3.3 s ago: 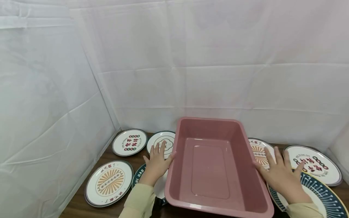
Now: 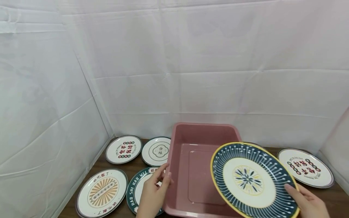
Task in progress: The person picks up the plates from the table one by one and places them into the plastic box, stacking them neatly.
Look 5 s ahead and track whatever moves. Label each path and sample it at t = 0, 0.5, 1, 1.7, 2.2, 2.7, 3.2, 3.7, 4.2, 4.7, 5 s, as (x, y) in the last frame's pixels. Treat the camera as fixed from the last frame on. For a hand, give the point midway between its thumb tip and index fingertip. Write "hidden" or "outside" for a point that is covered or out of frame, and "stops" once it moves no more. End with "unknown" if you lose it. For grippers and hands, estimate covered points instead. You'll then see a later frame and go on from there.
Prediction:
blue patterned plate with yellow rim: (251, 180) (222, 184) (215, 187) (212, 176) (211, 163) (211, 154) (211, 146) (209, 151) (209, 155) (208, 161) (208, 165)
left hand: (172, 165) (180, 165) (181, 165) (178, 155) (178, 145) (179, 138) (182, 134) (183, 141) (183, 147) (185, 151) (186, 154)
right hand: (283, 181) (255, 178) (248, 178) (242, 163) (240, 149) (237, 143) (235, 136) (232, 141) (232, 146) (232, 153) (230, 158)

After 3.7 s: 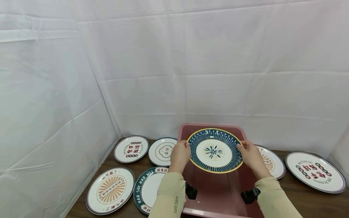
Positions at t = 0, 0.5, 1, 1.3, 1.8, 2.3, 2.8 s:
blue patterned plate with yellow rim: (215, 151) (214, 156) (214, 162) (214, 166) (213, 170) stops
left hand: (189, 142) (189, 147) (191, 151) (191, 154) (192, 159) stops
right hand: (238, 142) (238, 148) (238, 154) (236, 159) (235, 162) (233, 163) (233, 166)

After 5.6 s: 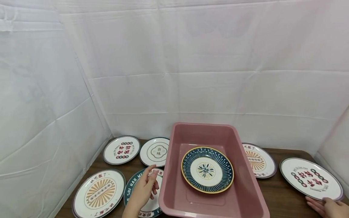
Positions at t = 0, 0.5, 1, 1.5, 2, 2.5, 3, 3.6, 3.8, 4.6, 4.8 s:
white plate with red characters: hidden hidden (301, 163) (260, 160) (228, 172) (212, 179) (208, 182) (210, 184) (210, 180) (210, 150) (210, 149)
left hand: (159, 164) (159, 164) (158, 164) (158, 164) (163, 164) (181, 166) (183, 167) (184, 168) (184, 163) (185, 137) (186, 136)

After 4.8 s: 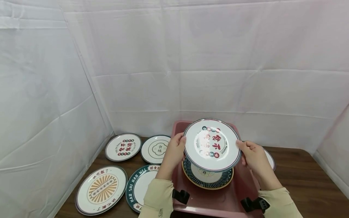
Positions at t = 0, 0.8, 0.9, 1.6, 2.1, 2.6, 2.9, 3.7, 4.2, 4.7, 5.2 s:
white plate with red characters: (212, 145) (210, 143) (209, 143) (208, 149) (207, 153) (207, 158) (207, 159) (207, 162) (207, 162) (207, 165) (207, 166)
left hand: (187, 133) (187, 133) (187, 135) (186, 142) (186, 149) (186, 150) (186, 151) (187, 155) (188, 158) stops
right hand: (237, 145) (234, 143) (232, 142) (228, 147) (228, 151) (228, 157) stops

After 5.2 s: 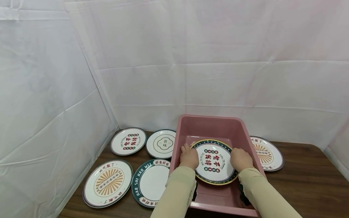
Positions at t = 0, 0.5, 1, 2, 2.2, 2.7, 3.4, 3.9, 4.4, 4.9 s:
white plate with orange sunburst: (261, 154) (261, 154) (261, 154) (261, 154) (261, 154) (261, 154) (270, 167) (275, 168) (290, 159) (279, 153)
left hand: (194, 153) (196, 153) (196, 150) (171, 131) (162, 144) (167, 158) (166, 159) (164, 157) (164, 156) (169, 155)
right hand: (234, 155) (232, 155) (229, 154) (277, 149) (278, 165) (273, 168) (281, 180) (288, 178) (302, 172) (295, 167)

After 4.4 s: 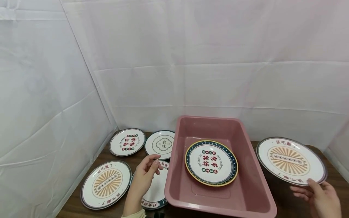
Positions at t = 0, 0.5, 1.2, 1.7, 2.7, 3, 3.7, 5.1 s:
white plate with orange sunburst: (290, 161) (278, 155) (217, 164) (214, 171) (217, 141) (218, 133) (213, 139) (211, 155)
left hand: (162, 157) (167, 157) (186, 154) (184, 156) (189, 132) (191, 125) (190, 135) (191, 150)
right hand: (302, 174) (295, 169) (240, 177) (243, 171) (247, 134) (246, 127) (236, 133) (233, 150)

